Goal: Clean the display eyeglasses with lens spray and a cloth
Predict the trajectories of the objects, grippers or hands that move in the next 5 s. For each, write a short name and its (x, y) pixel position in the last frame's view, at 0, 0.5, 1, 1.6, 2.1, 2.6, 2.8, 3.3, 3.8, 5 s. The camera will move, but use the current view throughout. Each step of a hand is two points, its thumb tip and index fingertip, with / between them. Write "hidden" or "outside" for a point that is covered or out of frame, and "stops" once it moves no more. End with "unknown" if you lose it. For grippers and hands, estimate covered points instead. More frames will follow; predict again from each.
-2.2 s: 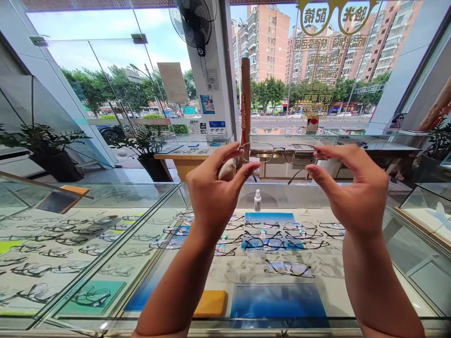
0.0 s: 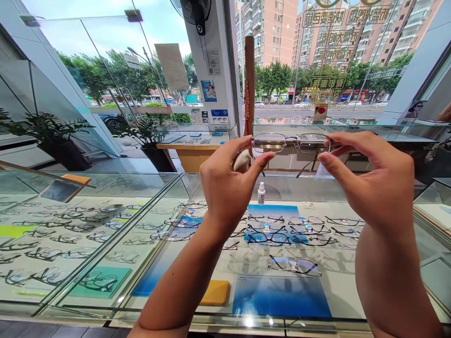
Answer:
thin metal-frame eyeglasses with dark temples: (291, 143) (290, 143) (288, 143) (277, 139) (275, 138) (277, 138) (275, 140) (278, 143) (283, 145) (279, 148)
left hand: (275, 154)/(258, 140) (275, 155)/(257, 141) (272, 153)/(253, 138) (268, 149)/(243, 128) (270, 152)/(239, 129) (269, 150)/(241, 129) (268, 148)/(240, 129) (271, 155)/(237, 134) (275, 153)/(244, 138) (273, 150)/(242, 137)
right hand: (321, 157)/(324, 138) (319, 158)/(318, 141) (315, 156)/(315, 139) (306, 159)/(316, 129) (301, 153)/(309, 130) (300, 154)/(310, 131) (297, 159)/(308, 134) (318, 142)/(310, 139) (322, 141)/(319, 142) (317, 143)/(314, 144)

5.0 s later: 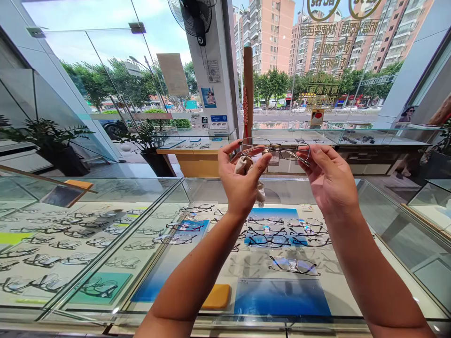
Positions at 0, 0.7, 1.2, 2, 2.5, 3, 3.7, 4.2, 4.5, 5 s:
thin metal-frame eyeglasses with dark temples: (276, 153) (287, 158) (313, 147) (338, 205) (334, 211) (339, 213) stops
beige cleaning cloth: (245, 169) (261, 201) (263, 201) (260, 174) (255, 174) (254, 173) (277, 196) (261, 208) (251, 217) (251, 221)
round thin metal-frame eyeglasses: (293, 267) (293, 267) (293, 267) (293, 267) (293, 267) (293, 267) (293, 267) (285, 266) (291, 225) (279, 208)
left hand: (272, 155)/(243, 143) (281, 161)/(278, 170) (286, 159)/(282, 165) (278, 178)/(274, 179) (276, 178)/(271, 179) (274, 178)/(270, 180) (296, 201)/(283, 206) (278, 209)/(268, 216) (268, 198)/(264, 206) (266, 203)/(262, 211)
right hand: (311, 148)/(309, 149) (288, 170)/(287, 165) (313, 163)/(312, 162) (338, 204)/(338, 209) (338, 211)/(337, 216) (339, 210)/(339, 212) (311, 245)/(307, 246) (299, 264)/(298, 268) (294, 221)/(294, 225) (283, 213)/(279, 210)

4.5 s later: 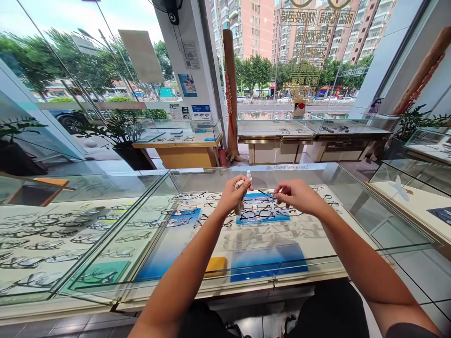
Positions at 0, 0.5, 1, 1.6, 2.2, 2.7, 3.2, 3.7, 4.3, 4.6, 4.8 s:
beige cleaning cloth: (239, 197) (239, 201) (241, 203) (240, 202) (242, 198) (242, 199) (242, 199) (243, 197) (245, 194) (239, 190) (237, 188)
round thin metal-frame eyeglasses: (271, 196) (262, 187) (260, 188) (260, 188) (259, 190) (259, 190) (258, 190) (259, 188) (264, 187) (271, 187) (269, 187)
left hand: (253, 180)/(250, 188) (252, 184)/(248, 192) (253, 194)/(250, 195) (255, 193)/(252, 196) (254, 197)/(252, 200) (255, 199)/(252, 199) (261, 191)/(256, 197) (259, 191)/(256, 197) (257, 190)/(255, 195) (247, 188)/(247, 191) (244, 185)/(243, 188)
right hand: (275, 197)/(276, 201) (267, 193)/(264, 192) (267, 196)/(263, 193) (268, 195)/(263, 193) (266, 197)/(261, 195) (265, 197)/(261, 195) (266, 197)/(259, 193) (265, 193)/(263, 188) (266, 190)/(268, 193) (274, 188)/(277, 191) (273, 189)/(276, 192)

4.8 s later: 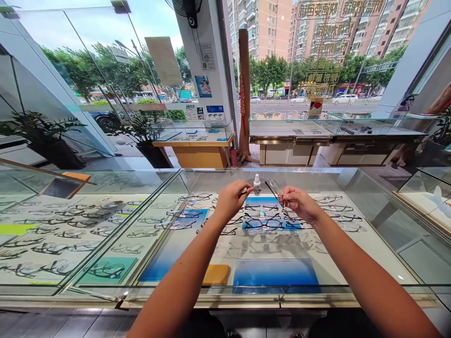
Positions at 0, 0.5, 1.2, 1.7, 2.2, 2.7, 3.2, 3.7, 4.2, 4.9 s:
beige cleaning cloth: (244, 192) (254, 199) (257, 215) (257, 216) (254, 209) (248, 208) (247, 207) (253, 193) (258, 178) (244, 176)
round thin metal-frame eyeglasses: (279, 197) (279, 187) (281, 194) (280, 193) (281, 188) (285, 184) (286, 184) (299, 171) (299, 170) (277, 161)
small white spray bottle: (256, 184) (256, 184) (256, 184) (256, 184) (256, 184) (256, 184) (256, 184) (257, 184) (255, 155) (242, 148)
left hand: (252, 189)/(251, 192) (265, 196)/(262, 200) (274, 201)/(271, 208) (274, 202)/(270, 209) (263, 193)/(259, 198) (254, 185)/(251, 191) (252, 186)/(250, 191) (265, 186)/(254, 178) (265, 160)/(264, 161) (245, 131)/(254, 153)
right hand: (284, 197)/(287, 200) (286, 188)/(289, 192) (284, 190)/(285, 195) (284, 191)/(285, 194) (284, 189)/(282, 189) (282, 190)/(282, 189) (291, 184)/(292, 183) (301, 175)/(301, 174) (301, 175)/(301, 174) (276, 158)/(279, 160)

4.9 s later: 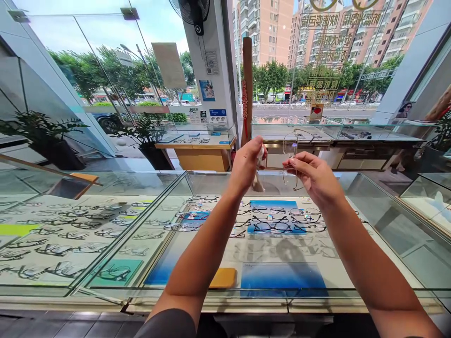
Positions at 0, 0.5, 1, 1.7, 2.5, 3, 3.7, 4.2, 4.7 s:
beige cleaning cloth: (258, 178) hidden hidden hidden (259, 193) hidden hidden (253, 176) (276, 173)
round thin metal-frame eyeglasses: (290, 164) (284, 171) (284, 172) (301, 161) (309, 173) (303, 180) (304, 179) (301, 153) (307, 153)
small white spray bottle: (260, 152) (265, 158) (267, 158) (286, 170) (270, 168) (263, 187) (263, 187) (263, 187) hidden
left hand: (262, 136)/(266, 157) (277, 150)/(269, 163) (277, 152)/(269, 163) (296, 171)/(284, 175) (274, 172)/(268, 176) (263, 194)/(261, 189) (253, 179)/(246, 171) (257, 156)/(261, 144) (286, 149)/(276, 147)
right hand: (290, 161)/(291, 163) (281, 171)/(283, 174) (280, 172)/(282, 174) (300, 157)/(300, 159) (307, 173)/(307, 176) (300, 179)/(300, 181) (302, 179)/(301, 181) (302, 152)/(302, 154) (308, 149)/(309, 152)

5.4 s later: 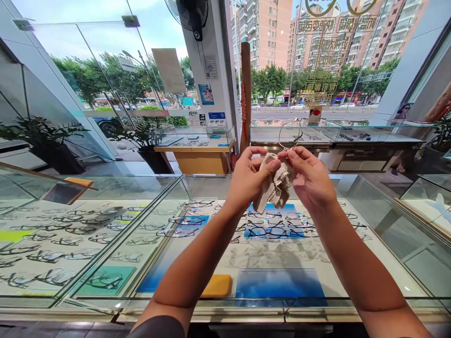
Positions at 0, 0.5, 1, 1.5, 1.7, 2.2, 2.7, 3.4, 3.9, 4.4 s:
beige cleaning cloth: (273, 182) (273, 182) (279, 185) (282, 180) (280, 181) (278, 179) (275, 179) (261, 167) (264, 170) (265, 174)
round thin metal-frame eyeglasses: (288, 152) (286, 151) (288, 150) (289, 149) (288, 149) (286, 151) (287, 151) (279, 172) (278, 171) (282, 173)
left hand: (284, 162)/(267, 155) (290, 165)/(284, 170) (292, 176)/(288, 179) (295, 171)/(291, 164) (291, 167)/(289, 170) (286, 164)/(287, 168) (284, 163)/(287, 161) (260, 145)/(266, 158) (279, 165)/(273, 159) (274, 172)/(272, 164)
right hand: (289, 153)/(289, 155) (286, 153)/(286, 158) (289, 151)/(289, 156) (289, 151)/(289, 156) (287, 153)/(287, 155) (286, 156)/(288, 159) (284, 155)/(284, 159) (273, 174)/(278, 178) (274, 173)/(271, 174) (276, 175)/(274, 177)

